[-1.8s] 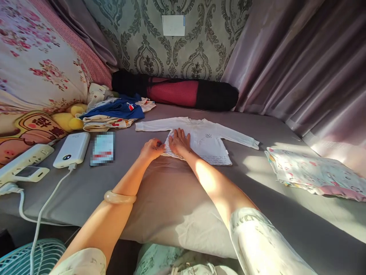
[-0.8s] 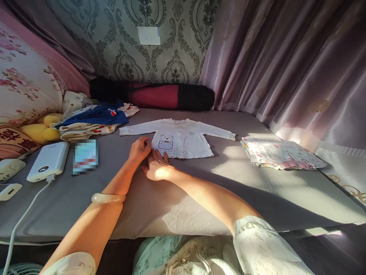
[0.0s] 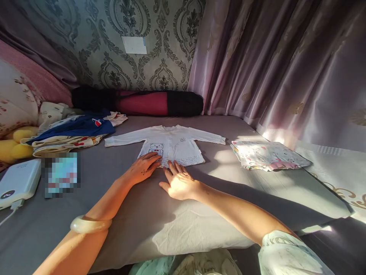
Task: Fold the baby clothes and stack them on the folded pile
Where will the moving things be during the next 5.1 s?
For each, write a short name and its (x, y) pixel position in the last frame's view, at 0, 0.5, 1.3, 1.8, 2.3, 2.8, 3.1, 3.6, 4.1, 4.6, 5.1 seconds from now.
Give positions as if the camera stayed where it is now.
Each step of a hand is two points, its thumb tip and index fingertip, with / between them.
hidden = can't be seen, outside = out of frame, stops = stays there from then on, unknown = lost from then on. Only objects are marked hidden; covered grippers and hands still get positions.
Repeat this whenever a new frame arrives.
left hand: (159, 163)/(161, 157) (167, 168)/(173, 160) (159, 163)/(161, 155) (157, 159)/(157, 153) (155, 161)/(156, 153) (156, 159)/(156, 153) (154, 156)/(156, 153) (155, 158)/(156, 153) (155, 159)/(155, 152) (155, 160)/(154, 152) (162, 144)/(161, 143)
right hand: (160, 183)/(163, 169) (185, 148)/(186, 141) (175, 131)/(176, 128) (174, 129)/(175, 125) (152, 131)/(155, 127) (151, 130)/(155, 126) (160, 126)/(162, 123) (164, 133)/(164, 129) (188, 125)/(187, 122) (219, 138)/(218, 136) (218, 134)/(216, 133)

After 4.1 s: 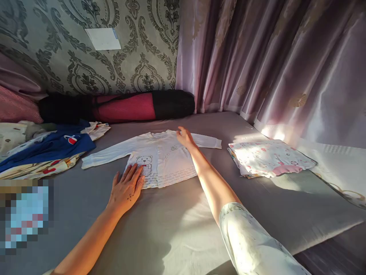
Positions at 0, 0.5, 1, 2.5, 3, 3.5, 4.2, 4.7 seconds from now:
white long-sleeved baby shirt with bear print: (159, 157) (160, 157) (160, 157) (167, 155) (162, 159) stops
left hand: (141, 178)/(142, 167) (143, 178)/(141, 166) (148, 159)/(148, 156) (177, 134)/(173, 131) (150, 134)/(152, 133) (154, 139)/(155, 133) (150, 143)/(154, 136) (149, 145)/(151, 135)
right hand: (178, 131)/(178, 127) (215, 140)/(214, 137) (213, 137)/(211, 135) (192, 119)/(191, 120) (160, 137)/(159, 137) (191, 126)/(188, 126) (174, 140)/(176, 135) (171, 139)/(173, 133)

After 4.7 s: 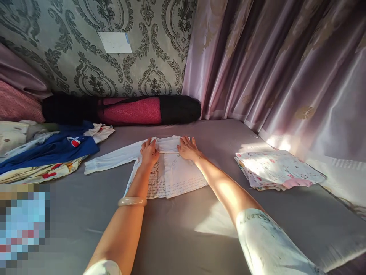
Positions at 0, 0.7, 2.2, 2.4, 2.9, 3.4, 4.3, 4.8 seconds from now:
left hand: (155, 150)/(157, 140) (162, 149)/(163, 142) (165, 151)/(162, 146) (163, 150)/(159, 145) (156, 148)/(153, 142) (142, 148)/(141, 141) (93, 162)/(83, 165) unknown
right hand: (178, 146)/(179, 139) (165, 150)/(165, 142) (175, 144)/(173, 138) (171, 142)/(172, 136) (169, 142)/(172, 137) (155, 147)/(156, 140) (142, 148)/(147, 141) (140, 149)/(141, 146)

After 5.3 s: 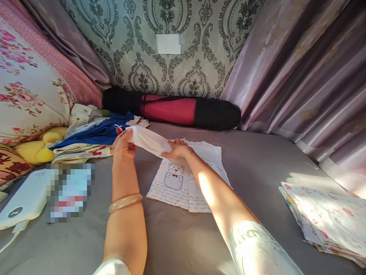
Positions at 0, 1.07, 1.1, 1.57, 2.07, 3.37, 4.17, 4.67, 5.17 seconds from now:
left hand: (133, 130)/(129, 130) (182, 132)/(181, 132) (180, 131)/(179, 132) (170, 144)/(171, 139) (177, 151)/(178, 145) (189, 150)/(189, 143) (187, 149)/(182, 144) (187, 149)/(181, 144) (187, 149)/(186, 143)
right hand: (161, 156)/(168, 142) (201, 139)/(191, 142) (202, 139)/(192, 141) (196, 147)/(194, 142) (203, 149)/(202, 148) (192, 152)/(190, 144) (195, 151)/(195, 145) (195, 151)/(196, 146) (201, 152)/(199, 145)

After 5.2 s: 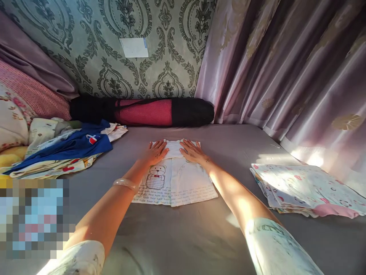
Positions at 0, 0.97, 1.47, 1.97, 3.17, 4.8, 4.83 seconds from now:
white long-sleeved baby shirt with bear print: (173, 171) (173, 171) (173, 171) (174, 173) (174, 159) (175, 150) (175, 151)
left hand: (168, 149)/(167, 142) (157, 152)/(155, 144) (142, 178)/(139, 166) unknown
right hand: (181, 149)/(179, 143) (188, 150)/(187, 142) (200, 178)/(196, 165) (210, 197)/(206, 181) (199, 156)/(196, 153) (204, 143)/(205, 147) (205, 144)/(205, 149)

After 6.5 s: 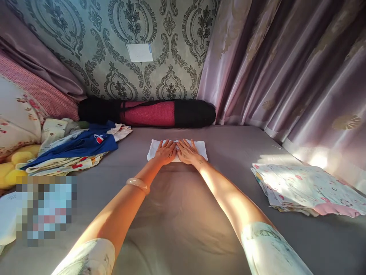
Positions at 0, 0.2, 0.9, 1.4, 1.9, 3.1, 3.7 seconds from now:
right hand: (178, 151)/(177, 143) (178, 151)/(176, 144) (180, 149)/(185, 141) (177, 149)/(176, 143) (184, 146)/(184, 140) (196, 146)/(199, 141) (189, 147)/(193, 143)

